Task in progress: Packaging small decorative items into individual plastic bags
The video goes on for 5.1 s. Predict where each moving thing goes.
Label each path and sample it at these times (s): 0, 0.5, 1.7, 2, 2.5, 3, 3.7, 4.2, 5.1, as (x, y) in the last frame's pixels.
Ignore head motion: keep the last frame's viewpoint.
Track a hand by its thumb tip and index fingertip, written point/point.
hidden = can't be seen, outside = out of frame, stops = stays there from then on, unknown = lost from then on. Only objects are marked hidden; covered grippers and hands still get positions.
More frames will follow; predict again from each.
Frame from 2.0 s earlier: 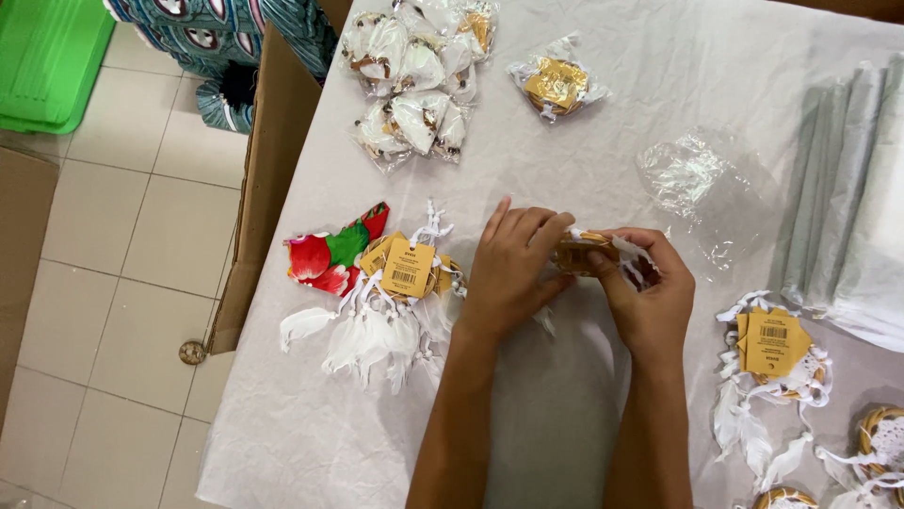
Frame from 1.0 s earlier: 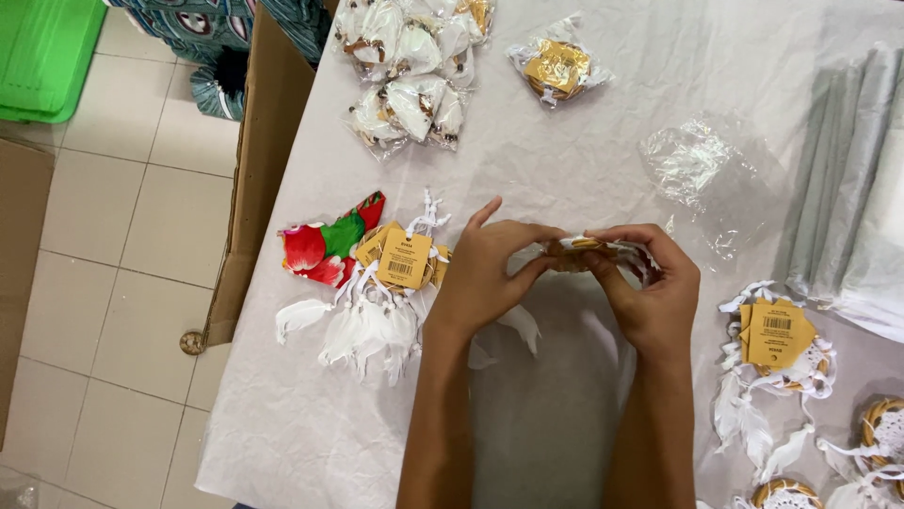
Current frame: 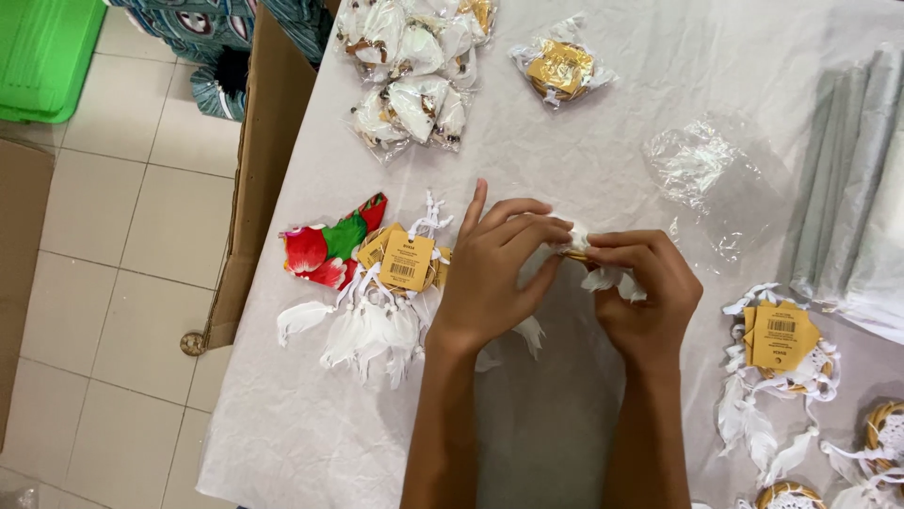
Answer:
white dreamcatcher with yellow tag in clear plastic bag: (579, 247) (602, 226) (603, 219) (604, 222) (595, 231) (578, 242) (554, 278) (580, 245) (532, 240)
left hand: (560, 256)/(567, 240) (571, 244)/(580, 231) (588, 231)/(588, 226) (587, 239)/(594, 238) (520, 209)/(487, 171) (484, 196)/(501, 178) (475, 208)/(485, 206) (425, 191)/(458, 171) (501, 200)/(509, 174)
right hand: (593, 247)/(589, 258) (610, 240)/(593, 256) (608, 235)/(598, 247) (619, 235)/(606, 249) (608, 238)/(637, 241) (592, 244)/(621, 247) (567, 282)/(593, 269) (595, 251)/(620, 246) (558, 253)/(572, 243)

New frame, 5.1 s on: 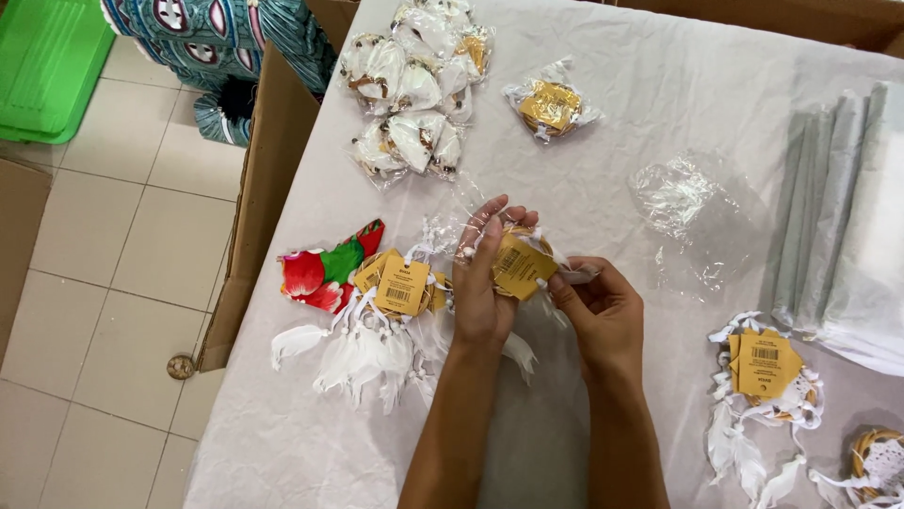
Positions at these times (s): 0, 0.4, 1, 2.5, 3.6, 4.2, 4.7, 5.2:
white dreamcatcher with yellow tag in clear plastic bag: (523, 263) (524, 260) (538, 255) (547, 231) (567, 245) (540, 272) (514, 268) (533, 280)
left hand: (494, 225)/(501, 200) (509, 224)/(503, 200) (526, 232)/(528, 208) (535, 230)/(548, 218) (592, 247)/(589, 224) (517, 299)/(509, 220) (504, 279)/(490, 249) (533, 298)/(539, 269)
right hand: (548, 276)/(562, 267) (550, 273)/(568, 268) (559, 273)/(580, 271) (578, 267)/(597, 263) (596, 256)/(595, 255) (549, 275)/(543, 279) (576, 266)/(582, 254) (563, 270)/(587, 268)

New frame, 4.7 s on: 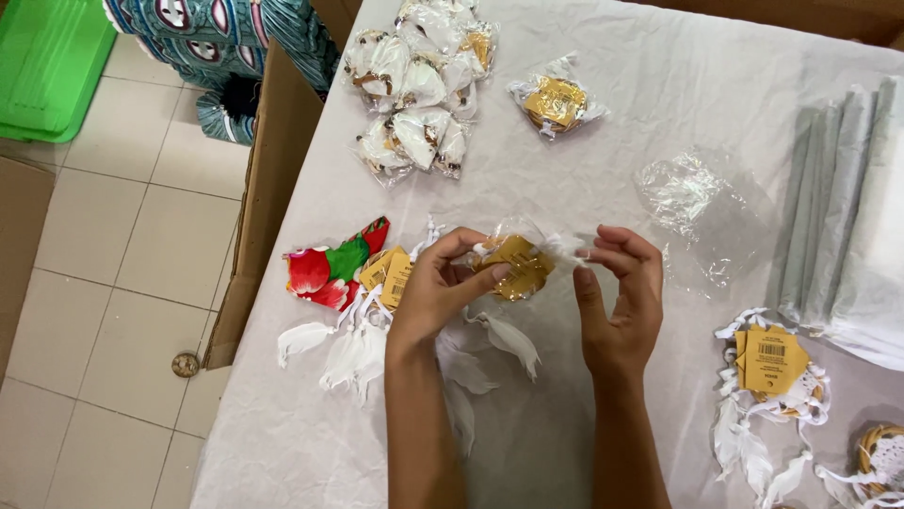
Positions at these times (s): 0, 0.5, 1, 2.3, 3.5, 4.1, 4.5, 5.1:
white dreamcatcher with yellow tag in clear plastic bag: (518, 266) (538, 278) (532, 282) (536, 300) (521, 302) (530, 302) (533, 295) (539, 285)
left hand: (509, 276)/(494, 247) (538, 295)/(544, 267) (545, 291)/(560, 253) (548, 289)/(559, 261) (531, 249)/(551, 238) (547, 251)/(565, 242) (536, 255)/(549, 250) (543, 247)/(555, 243)
right hand: (582, 263)/(588, 252) (568, 267)/(593, 266) (549, 281)/(548, 275) (527, 284)/(541, 288) (551, 285)/(538, 278) (534, 287)/(546, 292) (535, 278)/(555, 263) (532, 279)/(552, 271)

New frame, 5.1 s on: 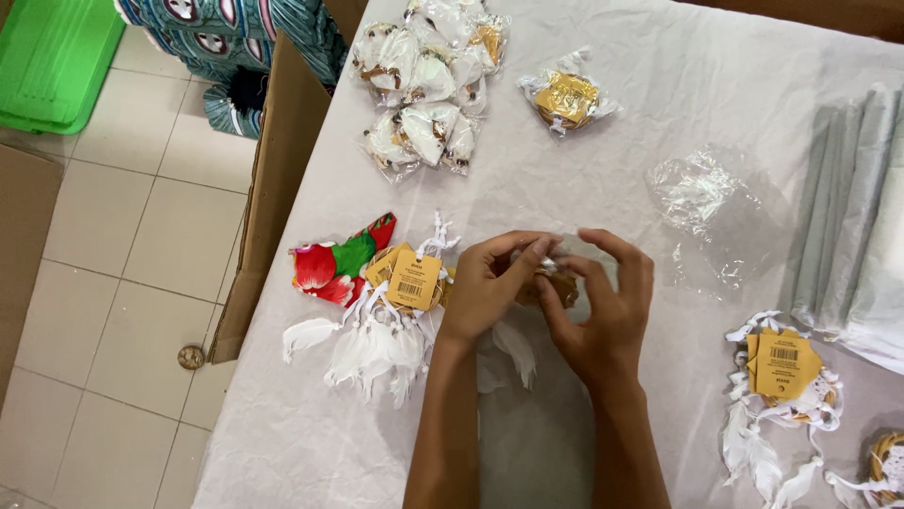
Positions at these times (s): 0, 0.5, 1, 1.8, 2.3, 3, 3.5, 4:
white dreamcatcher with yellow tag in clear plastic bag: (549, 281) (555, 275) (550, 281) (546, 279) (547, 282) (541, 282) (544, 282) (542, 301)
left hand: (554, 243)/(566, 239) (557, 239)/(567, 238) (557, 231)/(566, 249) (550, 220)/(561, 249) (563, 273)/(570, 246) (551, 251)/(549, 234) (548, 238)/(553, 233) (563, 255)/(563, 256)
right hand: (541, 276)/(563, 268) (546, 273)/(561, 259) (533, 281)/(553, 287) (529, 277)/(556, 267) (536, 275)/(557, 274) (577, 259)/(581, 253) (590, 258)/(582, 242) (584, 258)/(586, 262)

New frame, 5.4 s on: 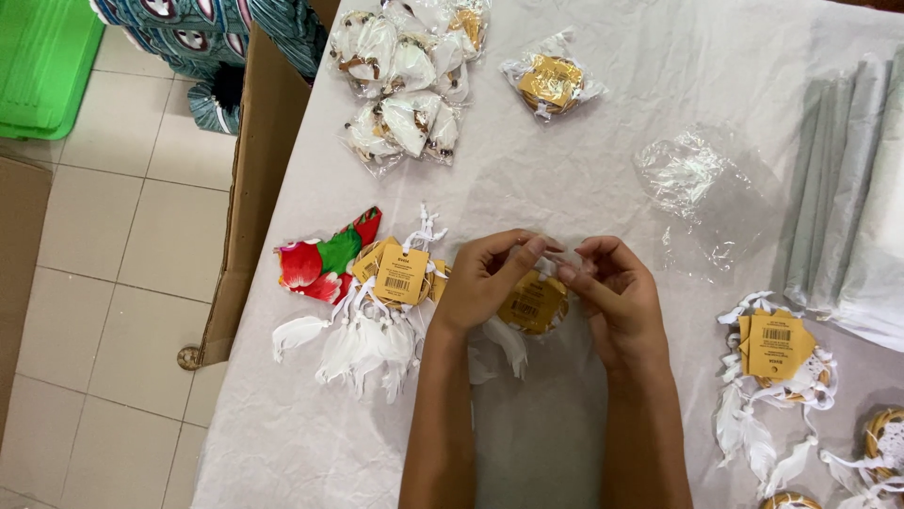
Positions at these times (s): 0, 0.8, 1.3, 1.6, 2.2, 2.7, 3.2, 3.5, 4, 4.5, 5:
white dreamcatcher with yellow tag in clear plastic bag: (534, 296) (542, 294) (538, 286) (536, 288) (541, 306) (537, 284) (544, 292) (547, 297) (539, 291) (534, 280) (533, 276)
left hand: (548, 233)/(562, 241) (544, 249)/(562, 231) (539, 255)/(545, 208) (541, 253)/(551, 220) (555, 282)/(571, 261) (540, 252)/(545, 221) (527, 255)/(530, 246) (529, 267)/(522, 269) (530, 264)/(518, 270) (507, 261)/(487, 271) (519, 256)/(501, 271)
right hand: (561, 272)/(579, 257) (579, 260)/(588, 252) (589, 255)/(578, 246) (593, 259)/(583, 259) (571, 253)/(582, 248) (557, 258)/(572, 227) (572, 271)/(575, 279) (586, 282)/(598, 286) (581, 281)/(584, 282) (593, 265)/(588, 273) (558, 261)/(565, 263)

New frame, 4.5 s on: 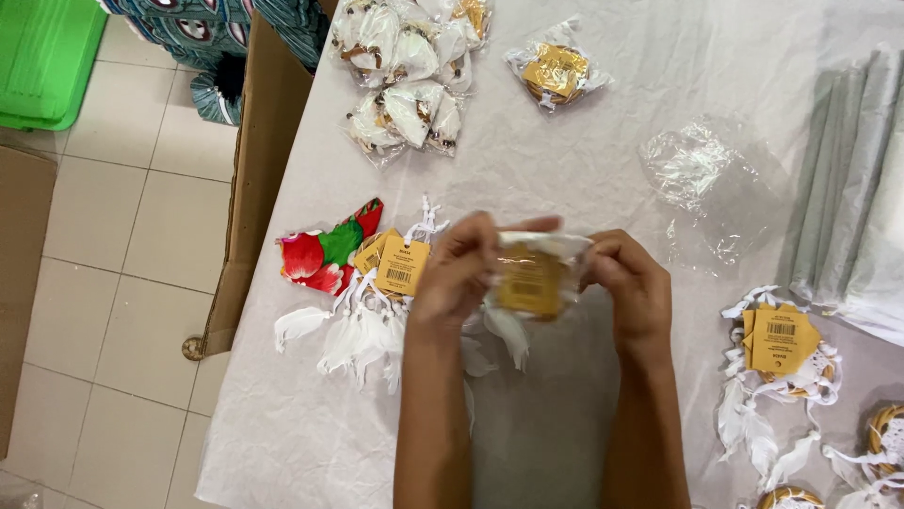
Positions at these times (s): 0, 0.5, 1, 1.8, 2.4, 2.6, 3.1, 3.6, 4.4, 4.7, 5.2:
white dreamcatcher with yellow tag in clear plastic bag: (534, 277) (533, 273) (543, 269) (553, 212) (557, 230) (561, 233) (564, 235) (561, 236) (618, 208) (626, 206) (633, 196)
white dreamcatcher with yellow tag in clear plastic bag: (557, 69) (557, 69) (557, 69) (557, 69) (557, 69) (557, 69) (557, 69) (557, 69) (557, 69) (557, 69) (527, 92)
left hand: (506, 258)/(485, 267) (518, 252)/(500, 268) (532, 251)/(508, 233) (521, 236)/(537, 227) (532, 250)/(520, 216) (529, 240)/(525, 225) (531, 244)/(528, 217) (521, 256)/(535, 241) (559, 276)/(584, 246) (583, 119)/(551, 59) (484, 108)/(484, 108)
right hand: (594, 262)/(589, 270) (559, 257)/(566, 259) (566, 251)/(582, 255) (643, 233)/(610, 218) (584, 239)/(579, 226) (579, 244)/(582, 236) (590, 246)/(590, 247) (590, 245)/(593, 218) (632, 232)/(634, 218) (653, 230)/(684, 217) (658, 231)/(660, 217)

